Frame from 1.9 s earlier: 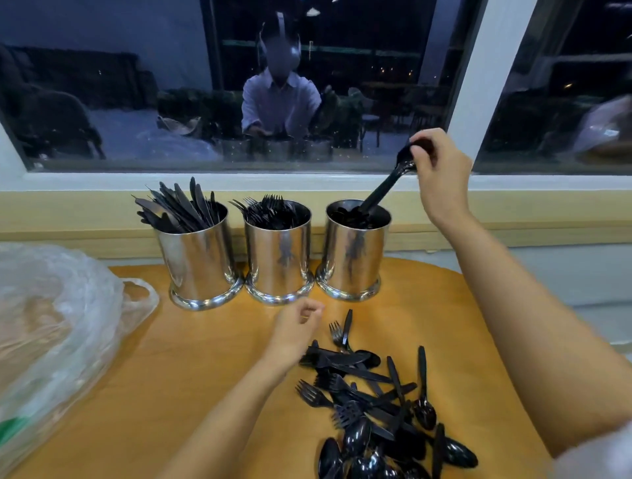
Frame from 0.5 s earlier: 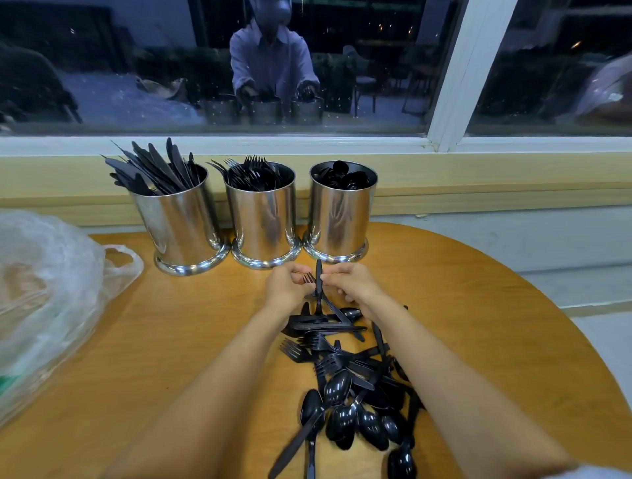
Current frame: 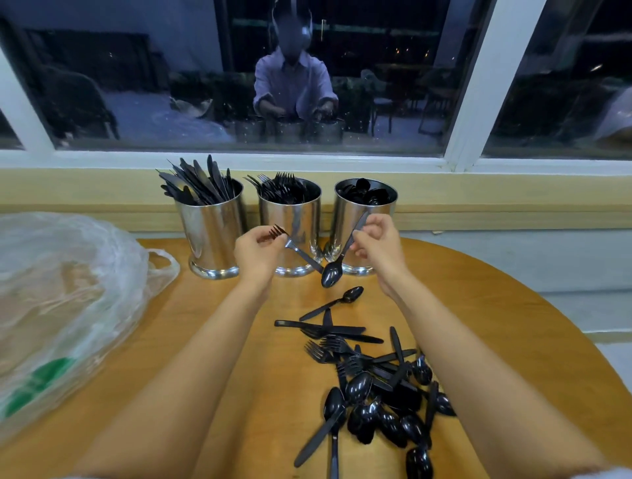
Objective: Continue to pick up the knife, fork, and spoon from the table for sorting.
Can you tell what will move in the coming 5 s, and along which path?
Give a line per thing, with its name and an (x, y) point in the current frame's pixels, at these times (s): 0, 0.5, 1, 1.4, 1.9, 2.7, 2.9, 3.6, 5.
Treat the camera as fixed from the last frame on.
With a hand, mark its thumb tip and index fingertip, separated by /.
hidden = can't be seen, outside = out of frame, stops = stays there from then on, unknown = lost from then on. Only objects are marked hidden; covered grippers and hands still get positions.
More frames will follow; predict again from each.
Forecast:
black plastic fork: (299, 251) (240, 356) (267, 454) (285, 463) (316, 389) (266, 338) (264, 334) (290, 366) (268, 341)
black plastic spoon: (344, 253) (303, 303) (234, 413) (272, 420) (300, 376) (249, 353) (247, 350) (271, 375) (252, 360)
black plastic spoon: (334, 303) (334, 303) (334, 303) (334, 303) (334, 303) (326, 312) (327, 290) (256, 393) (238, 385)
black plastic fork: hidden hidden hidden hidden hidden (321, 342) (321, 342) hidden (279, 339)
left hand: (282, 237)/(284, 231) (252, 296)/(251, 298) (264, 350)/(275, 350) (322, 389)/(334, 390) (324, 351)/(341, 359) (272, 335)/(288, 327) (268, 331)/(285, 328) (299, 349)/(315, 356) (274, 336)/(296, 333)
right hand: (358, 235)/(361, 222) (334, 319)/(332, 302) (281, 404)/(278, 400) (280, 347)/(273, 333) (283, 330)/(283, 324) (346, 290)/(356, 284) (356, 269)/(355, 267) (267, 317)/(267, 306) (285, 302)/(281, 298)

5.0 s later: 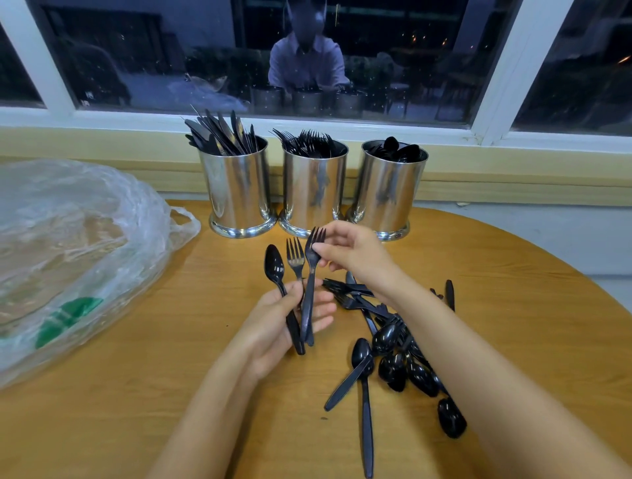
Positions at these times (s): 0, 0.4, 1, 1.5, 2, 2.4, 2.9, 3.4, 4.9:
black plastic fork: (300, 281) (302, 292) (289, 291) (291, 289) (305, 290) hidden hidden hidden hidden
black plastic spoon: (284, 297) (287, 301) (276, 300) (277, 301) (292, 303) (277, 300) (269, 299) (273, 301) (259, 293)
black plastic fork: (310, 281) (303, 292) (290, 291) (291, 289) (305, 290) hidden hidden hidden hidden
black plastic fork: (355, 304) (355, 304) (346, 301) (337, 270) (313, 286) (293, 291) (283, 288) (287, 291) hidden
black plastic fork: hidden hidden hidden (354, 289) (354, 289) (354, 289) (337, 272) (337, 279) (268, 282)
left hand: (303, 282)/(325, 281) (309, 289)/(326, 289) (294, 289)/(310, 282) (295, 289)/(313, 282) (312, 287)/(333, 288) (294, 285)/(310, 280) (285, 285)/(300, 276) (290, 287)/(306, 279) (278, 277)/(293, 269)
right hand: (315, 248)/(311, 243) (312, 252)/(305, 229) (339, 306)/(337, 288) (332, 226)/(333, 223) (311, 250)/(314, 237) (342, 238)/(339, 233) (332, 271)/(340, 272) (333, 238)/(341, 228) (359, 259)/(359, 253)

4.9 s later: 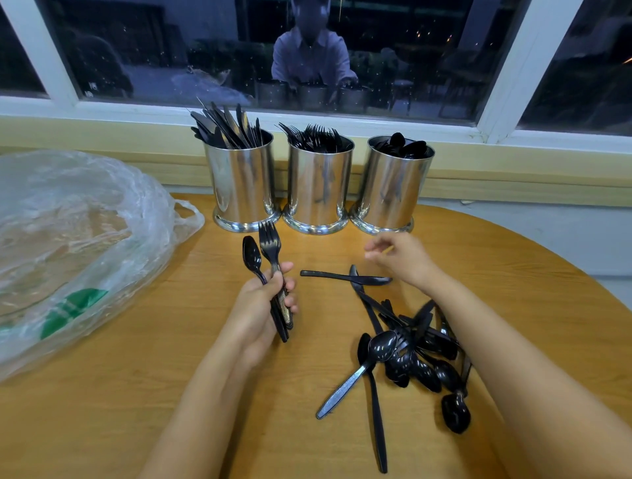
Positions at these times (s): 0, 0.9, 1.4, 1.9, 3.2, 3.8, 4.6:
black plastic spoon: (265, 286) (271, 287) (289, 294) (271, 290) hidden hidden hidden
black plastic fork: (278, 275) (283, 278) (302, 281) (277, 277) hidden hidden hidden
black plastic knife: (346, 278) (363, 247) (316, 278) (288, 272) (291, 270) (280, 274) (286, 279)
black plastic spoon: hidden hidden hidden hidden (295, 269) (273, 286) hidden
black plastic knife: (365, 299) (365, 299) (365, 299) (365, 299) (365, 299) (363, 291) (339, 281)
left hand: (283, 271)/(298, 264) (293, 268)/(307, 270) (313, 281)/(328, 275) (291, 277)/(302, 270) (293, 270)/(309, 281) (283, 273)/(295, 269) (289, 278)/(299, 274)
right hand: (364, 255)/(364, 249) (374, 216)/(369, 216) (312, 241)/(316, 237) (357, 292)/(362, 280) (326, 287)/(327, 283) (357, 292)/(358, 284) (351, 291)/(353, 288)

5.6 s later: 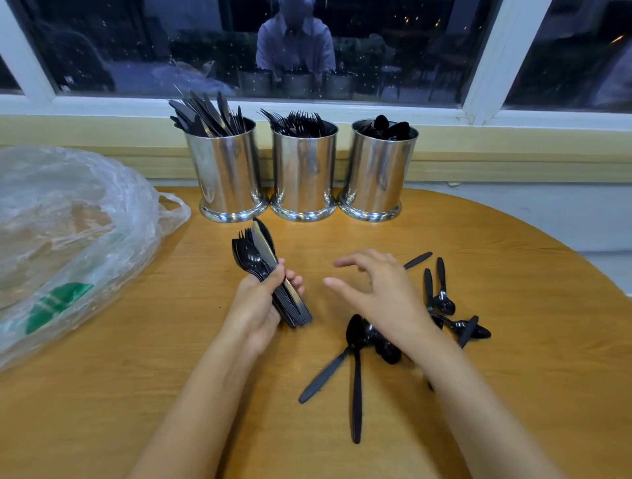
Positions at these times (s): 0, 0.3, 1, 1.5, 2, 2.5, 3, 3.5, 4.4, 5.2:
bunch of black plastic cutlery: (271, 277) (276, 279) (262, 273) (265, 274) (261, 274) (262, 275) (263, 276) (265, 276) (257, 274) (259, 277)
black plastic spoon: hidden hidden hidden hidden (379, 301) (361, 277) (344, 255) (336, 226) (252, 276) (254, 278)
black plastic spoon: (463, 339) (439, 336) (392, 330) (385, 335) (385, 335) (385, 335) (385, 335) (385, 335) (385, 335) (405, 301)
black plastic spoon: (442, 288) (442, 288) (410, 249) (364, 245) stops
black plastic fork: (416, 262) (416, 262) (372, 250) (331, 262) (336, 258) (328, 252) stops
left hand: (285, 265)/(290, 260) (291, 269)/(295, 264) (275, 263)/(280, 258) (279, 265)/(284, 259) (274, 265)/(280, 258) (276, 266)/(282, 259) (277, 267)/(282, 259) (280, 267)/(285, 262) (269, 261)/(275, 258) (272, 265)/(277, 261)
right hand: (324, 278)/(331, 260) (366, 355)/(382, 304) (354, 261)/(362, 248) (332, 272)/(339, 256) (357, 260)/(358, 254) (335, 273)/(336, 256) (340, 256)/(332, 239) (367, 233)/(362, 226) (377, 264)/(376, 261) (395, 254)/(386, 244)

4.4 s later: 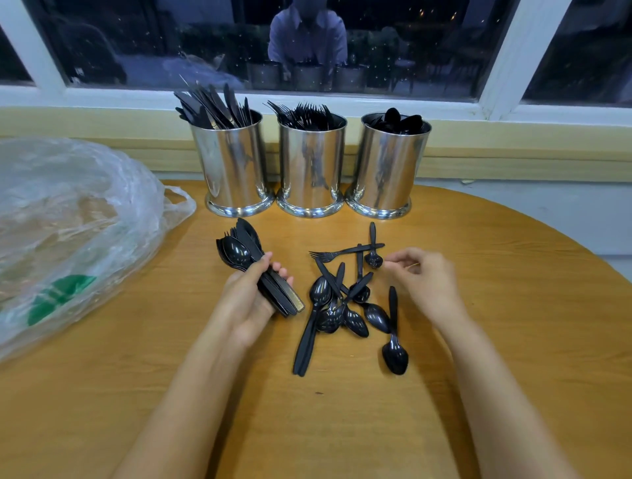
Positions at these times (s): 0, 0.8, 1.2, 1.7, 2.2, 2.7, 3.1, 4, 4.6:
black plastic spoon: (394, 334) (412, 304) (357, 220) (262, 275) (246, 270) hidden hidden hidden hidden
black plastic spoon: (345, 301) (345, 301) (345, 301) (345, 301) (345, 301) (352, 240) (364, 236) (249, 274) (251, 273)
black plastic spoon: (360, 278) (360, 278) (360, 278) (360, 278) (360, 278) (360, 278) (360, 278) (360, 278) (364, 263)
black plastic spoon: (310, 324) (310, 324) (310, 324) (310, 324) (310, 324) (321, 293) (273, 245) stops
black plastic spoon: (313, 326) (313, 326) (313, 326) (313, 326) (313, 326) (324, 296) (299, 275) stops
left hand: (272, 257)/(279, 254) (275, 261)/(281, 257) (288, 262)/(287, 261) (285, 253)/(286, 265) (269, 251)/(271, 250) (277, 254)/(279, 255) stops
right hand: (384, 263)/(383, 260) (403, 253)/(394, 243) (375, 253)/(377, 244) (297, 289)/(299, 291) (326, 274)/(332, 263) (361, 235)/(363, 233) (385, 232)/(387, 225) (298, 284)/(297, 282) (365, 268)/(373, 254)

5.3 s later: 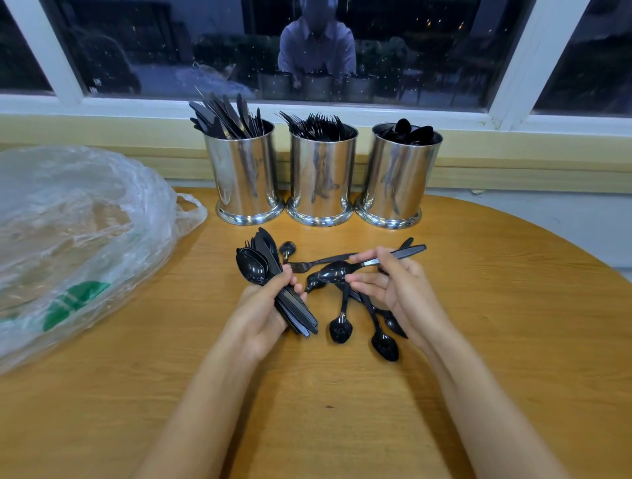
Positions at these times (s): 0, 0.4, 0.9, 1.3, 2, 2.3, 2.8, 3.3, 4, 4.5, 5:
bunch of black plastic cutlery: (275, 283) (272, 281) (263, 280) (256, 277) (259, 280) (260, 281) (263, 281) (262, 278) (262, 279) (263, 279) (267, 281)
black plastic spoon: (367, 263) (337, 267) (306, 258) (249, 282) hidden hidden hidden hidden hidden hidden hidden
black plastic spoon: (377, 328) (377, 328) (377, 328) (377, 328) (371, 292) (368, 279) (365, 260) (265, 275) (264, 282) stops
black plastic spoon: (383, 313) (383, 313) (383, 313) (383, 313) (383, 313) (383, 313) (383, 313) (383, 313) (361, 290) (388, 250) (331, 246)
black plastic spoon: (343, 314) (343, 314) (343, 314) (343, 314) (343, 314) (343, 314) (343, 314) (343, 314) (343, 314) (348, 315) (345, 329)
left hand: (296, 267)/(298, 270) (297, 279)/(295, 267) (280, 257)/(289, 268) (277, 260)/(277, 264) (283, 264)/(283, 265) (284, 264)/(283, 265) (287, 265)/(287, 269) (283, 250)/(287, 264) (283, 266)/(281, 262) (285, 267)/(284, 263) (289, 259)/(289, 269)
right hand: (375, 248)/(356, 257) (350, 262)/(348, 259) (341, 282)/(341, 276) (333, 283)/(334, 283) (363, 287)/(364, 268) (372, 281)/(367, 264) (398, 243)/(398, 233) (307, 300)/(308, 291) (366, 290)/(361, 270) (384, 254)/(382, 247) (338, 273)/(340, 263)

